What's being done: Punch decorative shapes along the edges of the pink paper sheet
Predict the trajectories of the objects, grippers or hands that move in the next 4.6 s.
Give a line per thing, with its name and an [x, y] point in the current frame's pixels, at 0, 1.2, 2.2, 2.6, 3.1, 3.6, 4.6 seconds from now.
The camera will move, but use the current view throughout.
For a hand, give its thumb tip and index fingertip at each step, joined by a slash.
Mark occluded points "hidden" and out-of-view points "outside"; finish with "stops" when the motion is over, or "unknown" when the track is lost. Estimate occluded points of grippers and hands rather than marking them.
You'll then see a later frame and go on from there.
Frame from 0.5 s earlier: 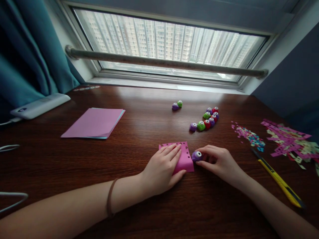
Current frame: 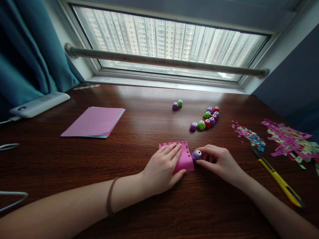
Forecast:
purple craft punch: [197, 155] [191, 160] [193, 160] [193, 162] [191, 160] [192, 160] hidden
right hand: [198, 162]/[196, 155] [195, 164]/[188, 155] [201, 159]/[194, 153] [198, 166]/[191, 157] [197, 167]/[192, 158] [196, 166]/[193, 161] [197, 168]/[194, 165]

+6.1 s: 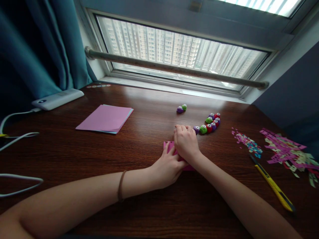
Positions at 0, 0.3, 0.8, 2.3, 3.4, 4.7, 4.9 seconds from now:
pink paper sheet with punched edges: [177, 154] [177, 154] [177, 154] [179, 156] [176, 146] [178, 153] [178, 153]
purple craft punch: hidden hidden hidden [207, 137] [205, 140] [191, 166] [188, 162]
left hand: [182, 167]/[192, 164] [182, 168]/[193, 161] [181, 167]/[198, 158] [186, 172]/[192, 155] [173, 143]/[181, 141] [189, 176]/[193, 155] [189, 170]/[188, 158]
right hand: [176, 131]/[176, 129] [177, 129]/[175, 128] [193, 159]/[189, 145] [210, 136]/[204, 138] [208, 138]/[201, 137] [195, 162]/[187, 156] [195, 156]/[189, 153]

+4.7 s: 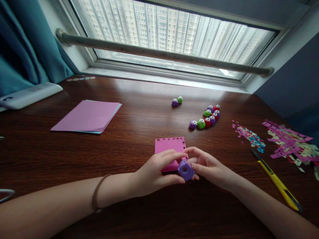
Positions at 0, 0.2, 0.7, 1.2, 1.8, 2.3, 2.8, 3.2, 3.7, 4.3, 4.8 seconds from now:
purple craft punch: [186, 170] [182, 166] [177, 160] [174, 162] [174, 165] [174, 165] [174, 163] [175, 160] [176, 162] [176, 163] [181, 167]
yellow utility knife: [277, 180] [277, 180] [277, 181] [227, 194] [204, 193] [204, 193] [210, 196] [211, 197] [215, 198] stops
left hand: [184, 183]/[188, 157] [183, 176]/[183, 161] [180, 169]/[175, 158] [178, 169]/[171, 159] [178, 174]/[172, 161] [177, 174]/[172, 162] [178, 173]/[173, 159] [176, 170]/[175, 155] [177, 171]/[174, 158] [180, 181]/[172, 160] [175, 167]/[185, 162]
right hand: [191, 165]/[182, 157] [190, 158]/[185, 154] [274, 184]/[276, 175] [233, 207]/[231, 190] [217, 213]/[210, 196] [216, 213]/[210, 196] [217, 209]/[213, 196] [218, 211]/[216, 198] [220, 211]/[219, 198] [220, 212]/[219, 199] [223, 212]/[222, 199]

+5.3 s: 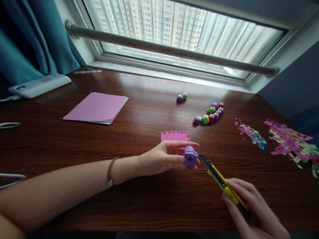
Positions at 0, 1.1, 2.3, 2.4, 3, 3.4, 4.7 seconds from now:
purple craft punch: [190, 157] [182, 145] [149, 100] [143, 94] [165, 116] [190, 156] [189, 176]
yellow utility knife: [223, 184] [252, 175] hidden hidden hidden hidden [283, 174]
left hand: [186, 161]/[198, 145] [185, 158]/[187, 136] [143, 87]/[161, 100] [136, 83]/[155, 94] [160, 110]/[173, 111] [182, 151]/[198, 150] [196, 198]/[176, 174]
right hand: [227, 198]/[229, 186] [253, 188]/[260, 175] unknown

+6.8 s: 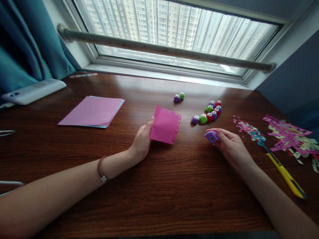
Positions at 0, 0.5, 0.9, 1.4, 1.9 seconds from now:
purple craft punch: [211, 137] [204, 139] [205, 137] [222, 134] [224, 126]
right hand: [215, 131]/[209, 131] [204, 141]/[204, 134] [207, 137]/[206, 132] [224, 129]/[226, 124] [223, 128]/[225, 121]

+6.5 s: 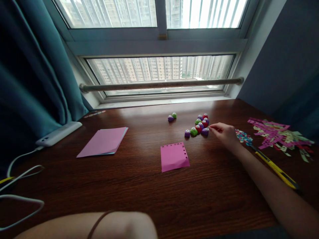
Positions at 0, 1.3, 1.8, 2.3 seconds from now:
purple craft punch: [170, 119] [192, 151] [193, 153] [192, 154]
left hand: outside [181, 163]/[184, 148] stops
right hand: [211, 128]/[210, 128] [196, 155]/[191, 150] [195, 158]/[191, 151] [194, 159]/[191, 153]

